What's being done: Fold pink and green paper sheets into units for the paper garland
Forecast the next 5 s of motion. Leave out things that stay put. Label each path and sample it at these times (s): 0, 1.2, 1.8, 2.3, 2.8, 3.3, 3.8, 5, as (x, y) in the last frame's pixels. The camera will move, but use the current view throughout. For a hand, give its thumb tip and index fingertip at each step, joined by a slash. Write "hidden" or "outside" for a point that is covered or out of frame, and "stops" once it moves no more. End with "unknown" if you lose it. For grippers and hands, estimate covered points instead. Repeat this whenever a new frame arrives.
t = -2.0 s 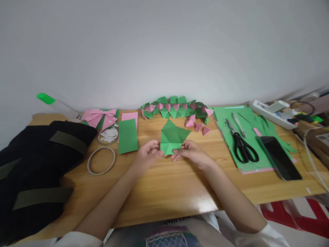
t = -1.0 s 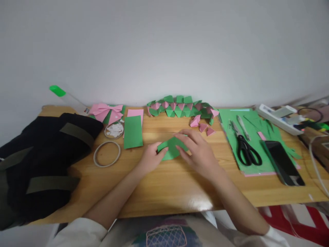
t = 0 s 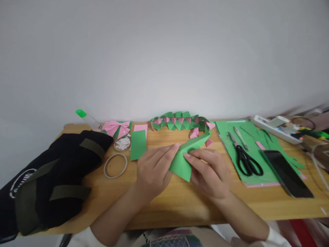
creased green origami paper: (184, 156) (184, 145) (186, 136) (187, 136) (186, 138) (186, 141) (191, 152) (192, 157)
left hand: (166, 160)/(182, 146) (169, 146)/(185, 134) (182, 149)/(186, 126) (185, 142)/(186, 127) (180, 137)/(183, 131) (178, 134)/(178, 131) (179, 138)/(181, 136) (183, 142)/(183, 141)
right hand: (188, 158)/(183, 156) (187, 148)/(180, 142) (188, 140)/(180, 137) (190, 139)/(182, 138) (191, 138)/(187, 138) (195, 137)/(196, 146) (196, 141)/(192, 141) (193, 143)/(190, 146)

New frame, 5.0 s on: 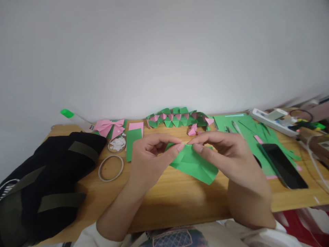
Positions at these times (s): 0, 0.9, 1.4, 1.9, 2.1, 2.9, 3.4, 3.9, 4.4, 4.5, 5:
creased green origami paper: (192, 161) (191, 159) (189, 159) (186, 160) (189, 164) (175, 158) (169, 148) (172, 124) (181, 140) (178, 142) (188, 151)
left hand: (182, 144)/(182, 144) (184, 145)/(181, 144) (183, 146)/(181, 144) (176, 143)/(177, 125) (178, 144)/(180, 130) (172, 136)/(166, 127) (158, 125)/(165, 116) (172, 138)/(174, 138) (178, 145)/(188, 140) (183, 148)/(188, 140) (173, 150)/(186, 149)
right hand: (193, 145)/(189, 149) (191, 143)/(190, 151) (189, 145)/(189, 153) (187, 146)/(188, 153) (183, 147)/(185, 154) (186, 142)/(190, 149) (190, 147)/(179, 140) (184, 144)/(175, 134) (188, 140)/(181, 129) (187, 140)/(182, 136) (196, 143)/(186, 138)

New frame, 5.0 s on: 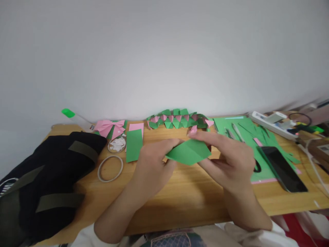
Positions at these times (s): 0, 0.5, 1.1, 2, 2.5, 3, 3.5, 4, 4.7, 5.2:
creased green origami paper: (188, 152) (185, 161) (194, 172) (202, 179) (201, 177) (195, 160) (196, 150) (192, 140) (192, 139) (190, 140)
left hand: (174, 151)/(187, 150) (174, 152)/(187, 142) (185, 164)/(195, 144) (195, 179)/(206, 143) (185, 170)/(205, 141) (187, 171)/(203, 136) (186, 147)/(201, 138) (182, 147)/(195, 129) (179, 143)/(189, 129) (179, 139)/(183, 133)
right hand: (196, 144)/(187, 139) (207, 162)/(190, 157) (206, 170)/(193, 161) (205, 178)/(191, 163) (204, 170)/(189, 161) (200, 155)/(191, 154) (197, 151)/(187, 149) (192, 151)/(181, 147) (189, 151)/(179, 152) (186, 152)/(184, 164)

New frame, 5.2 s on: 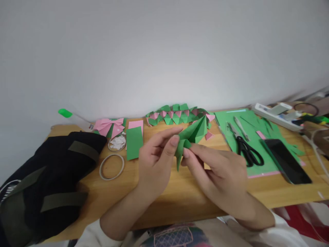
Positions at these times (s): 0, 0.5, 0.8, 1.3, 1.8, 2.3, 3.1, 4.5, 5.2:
creased green origami paper: (189, 137) (197, 132) (192, 132) (190, 145) (190, 151) (190, 157) (189, 152) (194, 142) (192, 139)
left hand: (178, 136)/(182, 129) (185, 141)/(189, 136) (181, 136)/(178, 133) (182, 143)/(185, 137) (179, 148)/(192, 139) (183, 149)/(192, 146) (183, 148)/(183, 140) (183, 147)/(181, 145) (176, 144)/(191, 145)
right hand: (186, 149)/(184, 162) (192, 143)/(189, 139) (200, 145)/(204, 117) (202, 133)/(198, 145) (207, 137)/(202, 154) (195, 145)/(197, 157) (190, 141)/(193, 146) (195, 138)/(199, 136) (190, 143)/(195, 133)

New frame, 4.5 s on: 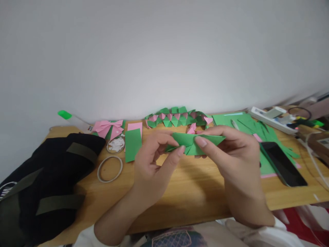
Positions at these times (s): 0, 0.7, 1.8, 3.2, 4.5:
creased green origami paper: (191, 144) (189, 141) (180, 156) (175, 160) (183, 162)
thin white tape roll: (110, 169) (110, 169) (110, 169) (114, 177) (199, 178)
left hand: (181, 149)/(178, 147) (174, 146)/(188, 147) (176, 145)/(174, 151) (116, 188)/(115, 190) (196, 184)/(183, 165)
right hand: (192, 140)/(196, 139) (188, 145)/(193, 135) (182, 152)/(184, 163) (175, 172)/(172, 164) (194, 157)/(187, 152)

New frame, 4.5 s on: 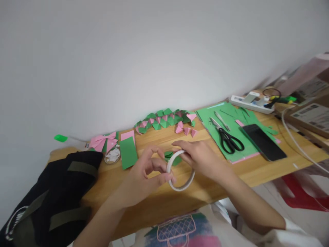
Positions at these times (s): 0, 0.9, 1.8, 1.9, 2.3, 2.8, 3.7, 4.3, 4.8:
thin white tape roll: (180, 170) (160, 154) (157, 174) (156, 171) (158, 165) (161, 164) (114, 172) (112, 175) (109, 178)
black-handled scissors: (225, 137) hidden (201, 182) (203, 179) (212, 177) (203, 166) (205, 148) (206, 139) (206, 139)
left hand: (172, 174)/(161, 162) (165, 152)/(163, 144) (167, 167)/(164, 153) (164, 166)/(163, 153) (165, 164)/(166, 152) (169, 162)/(170, 152) (119, 173)/(117, 162) (127, 165)/(127, 163) (154, 166)/(151, 148)

